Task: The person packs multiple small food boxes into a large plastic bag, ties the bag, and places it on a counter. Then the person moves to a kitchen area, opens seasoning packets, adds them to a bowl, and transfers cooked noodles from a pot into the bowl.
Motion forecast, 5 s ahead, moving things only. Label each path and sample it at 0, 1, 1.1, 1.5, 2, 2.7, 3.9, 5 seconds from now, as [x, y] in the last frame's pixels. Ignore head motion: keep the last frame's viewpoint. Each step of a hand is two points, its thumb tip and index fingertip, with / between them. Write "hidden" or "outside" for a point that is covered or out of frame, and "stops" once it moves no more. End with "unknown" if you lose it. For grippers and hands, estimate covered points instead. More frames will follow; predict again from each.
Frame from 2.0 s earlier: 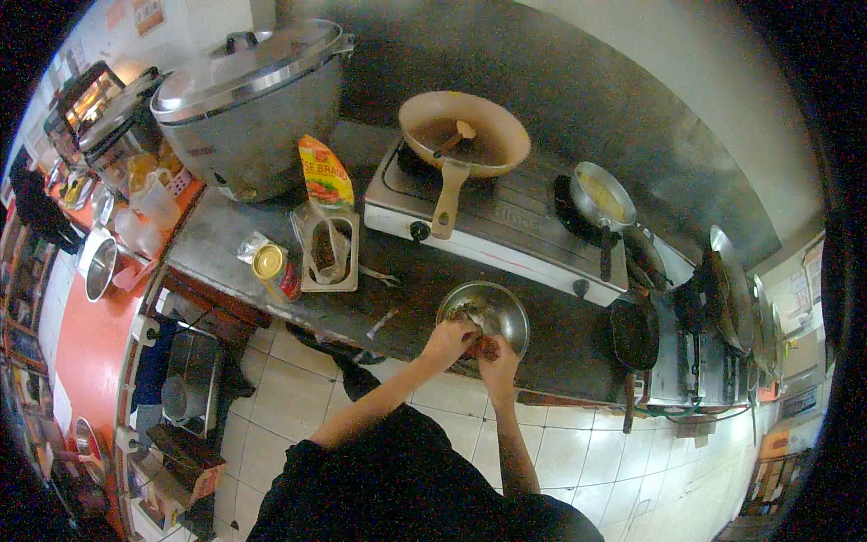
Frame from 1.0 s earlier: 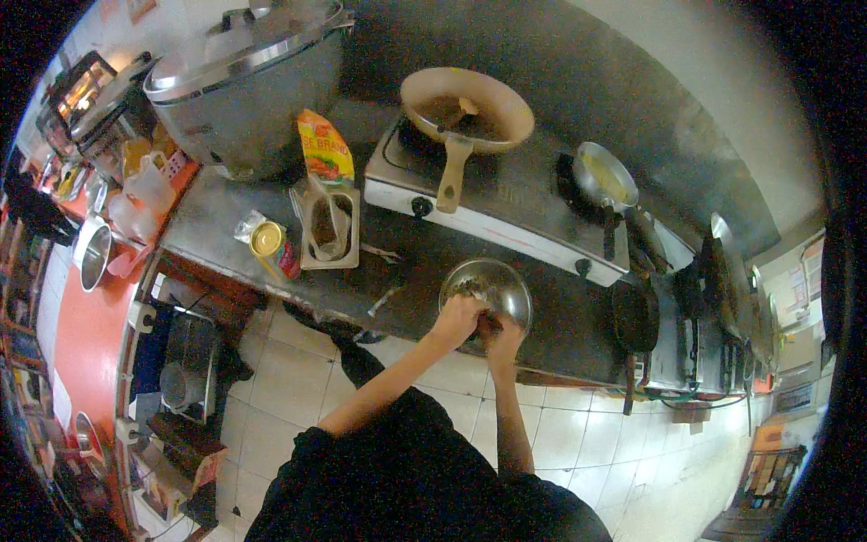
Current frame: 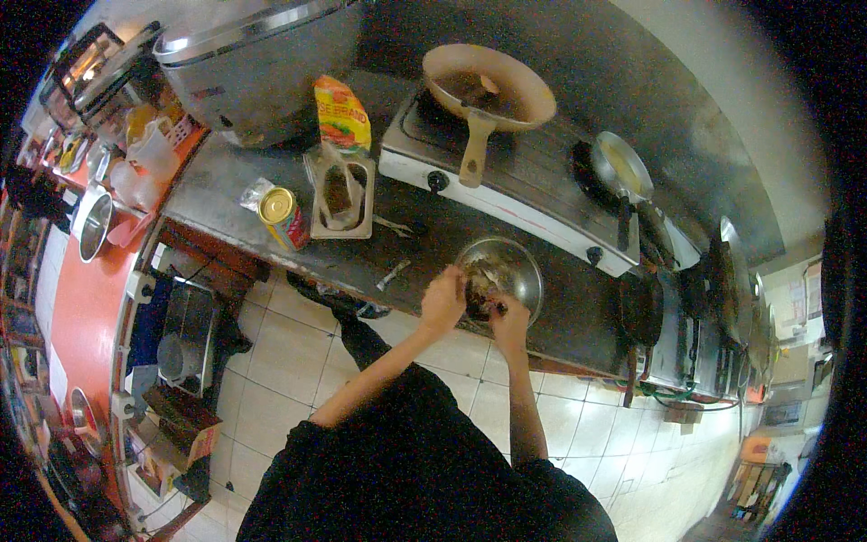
seasoning packet: [493, 306] [421, 297] [359, 318] hidden hidden hidden hidden hidden
stainless steel mixing bowl: [497, 280] [497, 280] [497, 280] [497, 280] [497, 280] [497, 280] [476, 289] [578, 189]
metal fork: [509, 282] [509, 282] [509, 282] [509, 282] [509, 282] [505, 284] [646, 184] [617, 175]
cooked yellow noodles: [622, 167] [622, 167] [622, 167] [622, 167] [622, 167] [622, 167] [622, 167] [590, 169]
left hand: [466, 284]/[460, 279] [456, 366]/[457, 368] [425, 379]/[426, 382] [332, 485]/[331, 489] [323, 391]/[328, 394] [388, 401]/[390, 396] [437, 340]/[432, 335] [540, 213]/[535, 211]
right hand: [492, 302]/[493, 297] [427, 298]/[424, 296] [380, 314]/[377, 314] [383, 342]/[377, 340] [420, 363]/[416, 364] [522, 300]/[525, 298] [657, 179]/[660, 173] [629, 174]/[627, 173]

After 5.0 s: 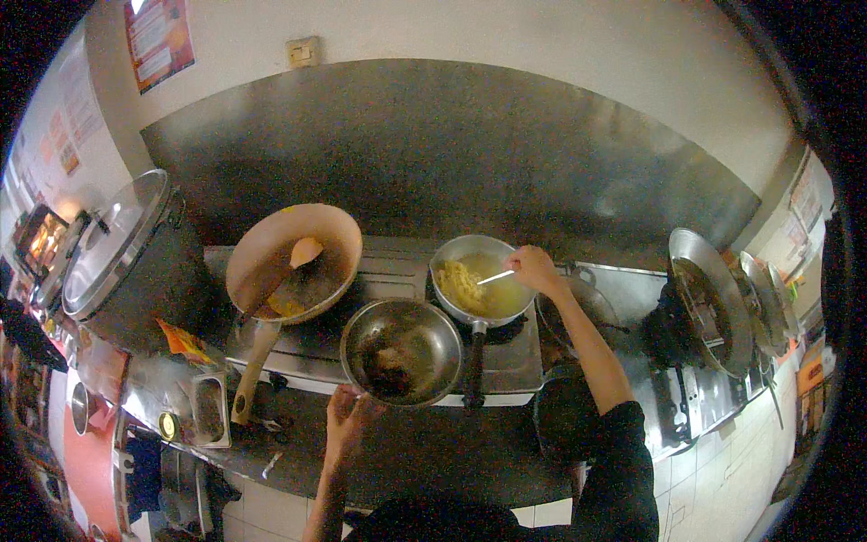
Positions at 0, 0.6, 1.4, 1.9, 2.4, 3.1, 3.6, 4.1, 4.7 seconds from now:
metal fork: [496, 276] [506, 282] [477, 283] [440, 336] [450, 328] [465, 316] [448, 374] [434, 360] [433, 362]
cooked yellow noodles: [462, 283] [468, 292] [435, 314] [414, 349] [421, 345] [415, 346] [408, 361] stops
left hand: [365, 395]/[360, 394] [367, 391]/[363, 388] [365, 385]/[363, 384] [363, 396]/[364, 396] [381, 416]/[388, 402] [367, 431]/[372, 416] [390, 421]/[390, 403] [390, 404]/[389, 395] [405, 400]/[373, 382]
right hand: [513, 267]/[512, 265] [520, 272]/[524, 272] [494, 269]/[495, 265] [460, 338]/[459, 333] [538, 284]/[539, 286] [493, 332]/[493, 326] [463, 387]/[461, 380] [442, 373]/[441, 362] [445, 369]/[445, 364]

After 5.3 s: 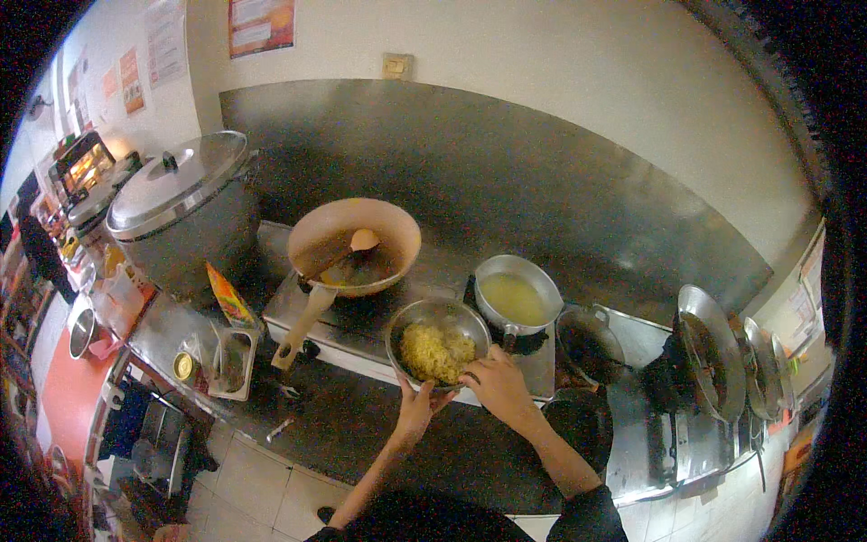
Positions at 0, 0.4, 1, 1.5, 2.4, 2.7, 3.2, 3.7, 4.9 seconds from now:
stainless steel mixing bowl: [438, 344] [422, 366] [237, 537] hidden hidden hidden hidden hidden hidden
metal fork: [463, 366] [478, 365] [243, 502] outside hidden hidden hidden hidden hidden
cooked yellow noodles: [435, 351] [424, 374] [270, 529] outside hidden hidden hidden hidden hidden
left hand: [429, 381]/[401, 365] [408, 408]/[384, 386] outside outside unknown
right hand: [466, 374]/[472, 368] [510, 367]/[499, 364] [245, 475]/[249, 487] outside unknown

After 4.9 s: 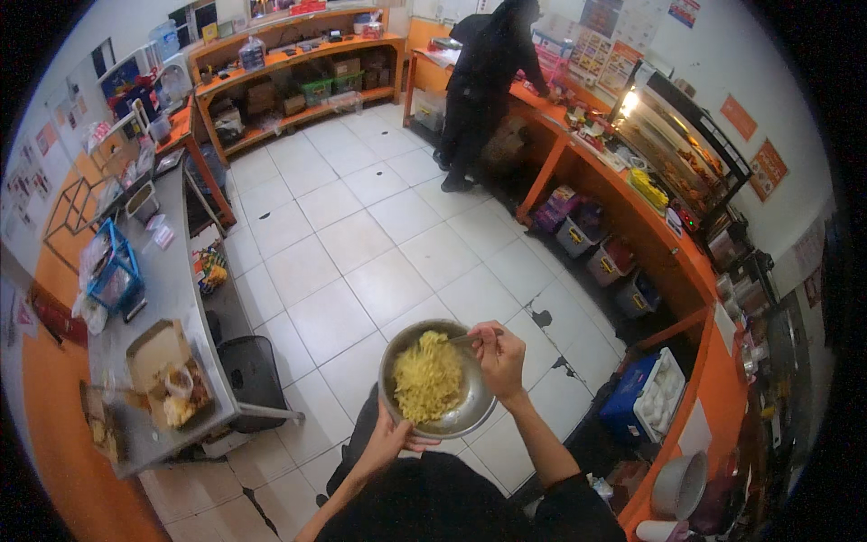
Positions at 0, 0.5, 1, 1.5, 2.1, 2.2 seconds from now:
stainless steel mixing bowl: [439, 379] [495, 230] [536, 178] [567, 148] [585, 140] [586, 139]
metal fork: [461, 339] [537, 221] [556, 198] [593, 139] [611, 126] [612, 127]
cooked yellow noodles: [427, 378] [489, 223] [528, 178] [564, 136] [588, 128] [590, 128]
left hand: [411, 419]/[390, 384] [464, 244]/[456, 225] [517, 179]/[510, 170] [549, 145]/[547, 141] [569, 135]/[567, 132] [570, 134]/[568, 131]
right hand: [489, 325]/[479, 334] [559, 210]/[548, 221] [579, 198]/[566, 199] [607, 141]/[598, 144] [617, 125]/[615, 130] [620, 125]/[617, 131]

